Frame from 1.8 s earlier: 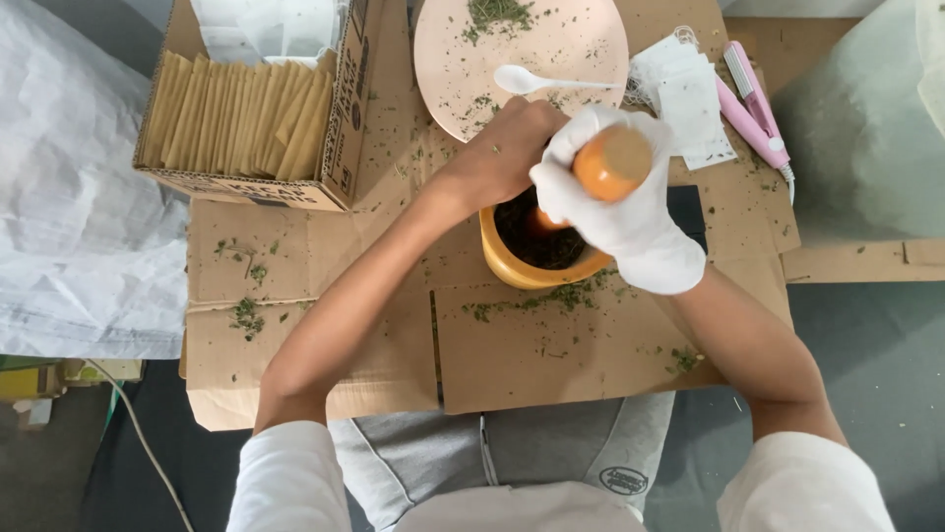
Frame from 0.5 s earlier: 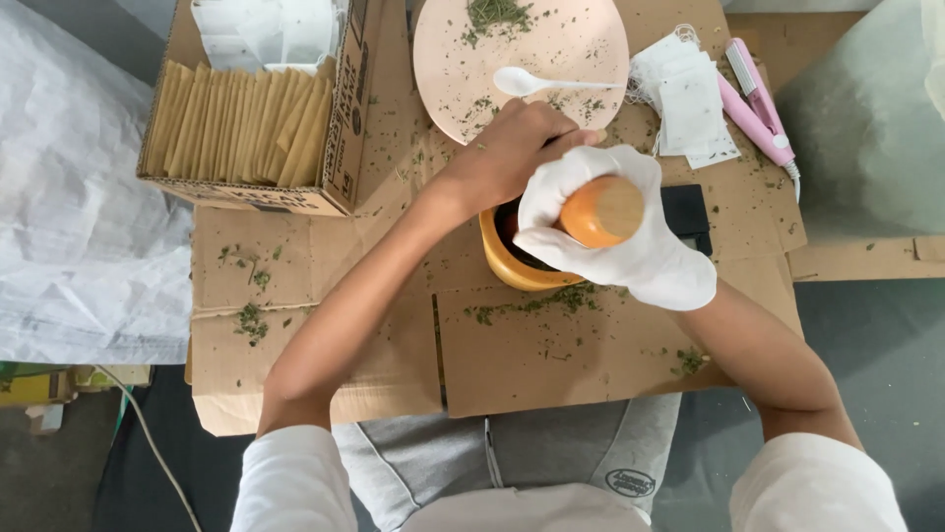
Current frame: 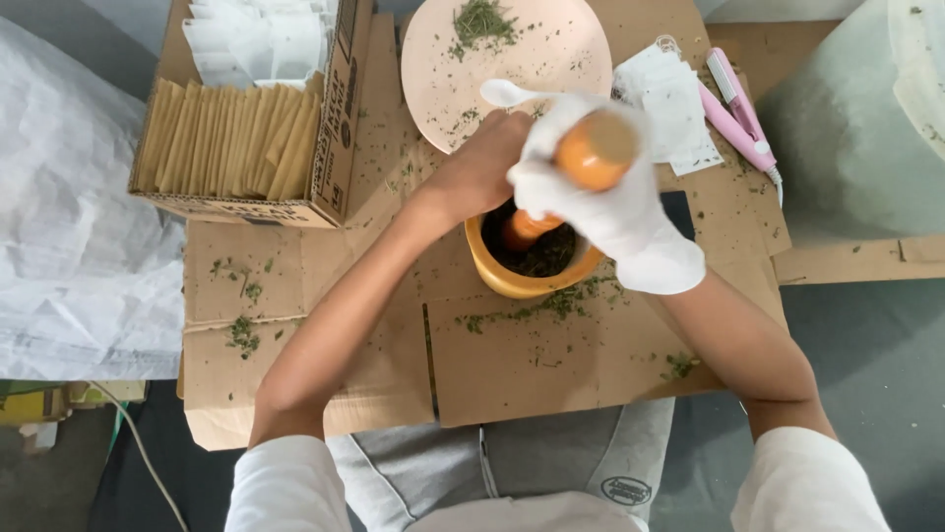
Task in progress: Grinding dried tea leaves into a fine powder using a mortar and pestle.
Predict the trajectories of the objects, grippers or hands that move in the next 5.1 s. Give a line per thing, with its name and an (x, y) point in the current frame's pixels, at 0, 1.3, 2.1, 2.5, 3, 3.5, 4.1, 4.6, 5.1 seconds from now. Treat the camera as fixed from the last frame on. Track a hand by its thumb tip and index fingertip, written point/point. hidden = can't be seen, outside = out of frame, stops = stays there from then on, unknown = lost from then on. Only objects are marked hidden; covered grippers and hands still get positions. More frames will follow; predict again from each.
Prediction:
orange wooden pestle: (573, 177) (546, 200) (573, 182) (584, 230) (602, 202) (608, 195) (592, 216) (581, 206) (600, 188)
left hand: (567, 162)/(563, 176) (571, 170)/(551, 193) (561, 145)/(539, 187) (566, 140)/(532, 184) (564, 144)/(530, 187) (564, 143)/(526, 179) (566, 140)/(530, 183) (565, 139)/(536, 184) (559, 144)/(532, 188)
right hand: (505, 174)/(528, 178) (485, 205)/(499, 204) (541, 210)/(553, 206) (507, 260)/(522, 251) (526, 204)/(540, 203) (563, 189)/(572, 184) (566, 197)/(581, 197) (552, 193)/(568, 197) (553, 180)/(569, 186)

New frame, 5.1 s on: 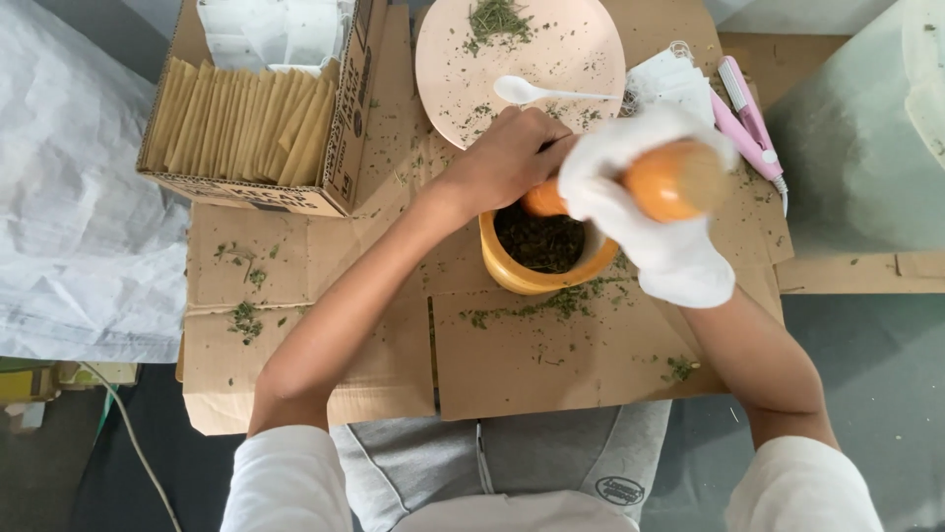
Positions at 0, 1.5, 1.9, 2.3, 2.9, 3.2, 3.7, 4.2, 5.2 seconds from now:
orange wooden pestle: (628, 188) (591, 215) (587, 188) (566, 194) (580, 183) (621, 189) (587, 225) (588, 202) (600, 183)
left hand: (576, 146)/(547, 187) (575, 147)/(547, 187) (594, 156)/(557, 194) (590, 173)/(572, 191) (575, 161)/(557, 190) (565, 151)/(545, 187) (581, 153)/(554, 191) (579, 156)/(554, 197) (584, 152)/(548, 192)
right hand: (582, 177)/(596, 185) (524, 232)/(540, 226) (514, 198)/(533, 193) (511, 200)/(523, 193) (550, 146)/(558, 154) (593, 157)/(610, 181) (519, 242)/(543, 230) (540, 188)/(563, 197) (543, 205)/(562, 197)

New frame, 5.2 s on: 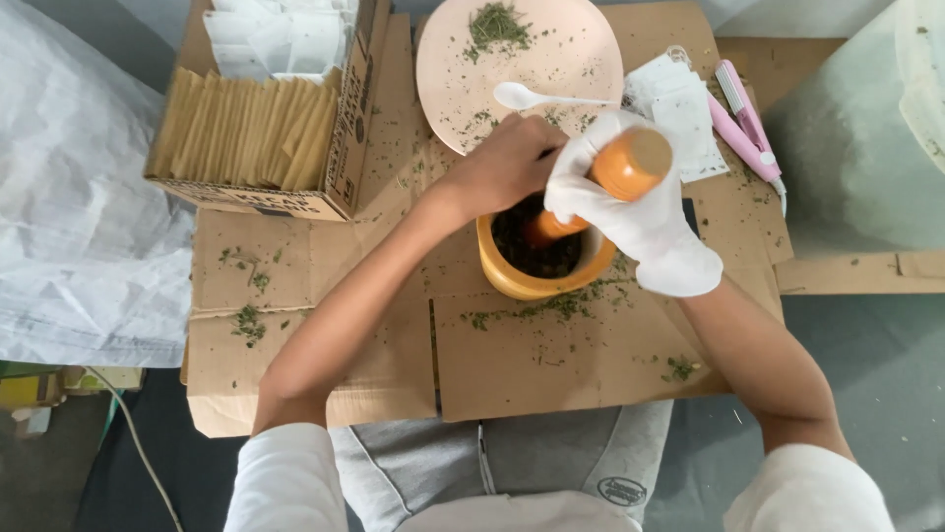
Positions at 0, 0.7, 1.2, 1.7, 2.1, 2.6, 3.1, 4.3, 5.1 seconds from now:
orange wooden pestle: (596, 188) (579, 243) (600, 233) (586, 200) (585, 223) (563, 206) (582, 211) (573, 187) (556, 214)
left hand: (581, 157)/(546, 197) (582, 151)/(545, 194) (589, 148)/(543, 190) (582, 160)/(549, 197) (580, 159)/(541, 197) (572, 139)/(534, 179) (563, 139)/(531, 180) stops
right hand: (541, 210)/(559, 202) (508, 264)/(529, 256) (498, 249)/(514, 233) (524, 211)/(546, 207) (508, 234)/(536, 231) (494, 224)/(517, 208) (513, 241)/(540, 231) (513, 188)/(526, 181) (504, 215)/(519, 212)

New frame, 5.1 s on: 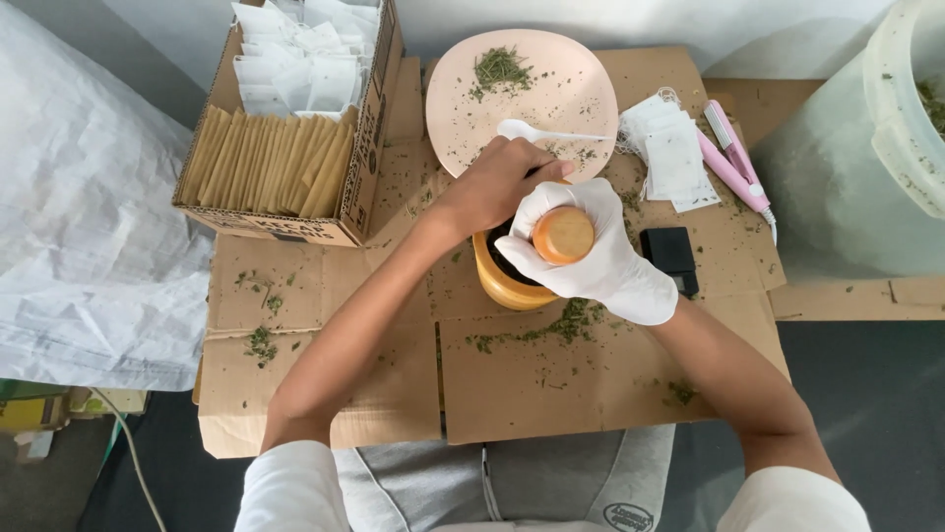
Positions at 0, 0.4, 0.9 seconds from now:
right hand: (508, 240)/(522, 237) (502, 263)/(520, 257) (520, 242)/(536, 243)

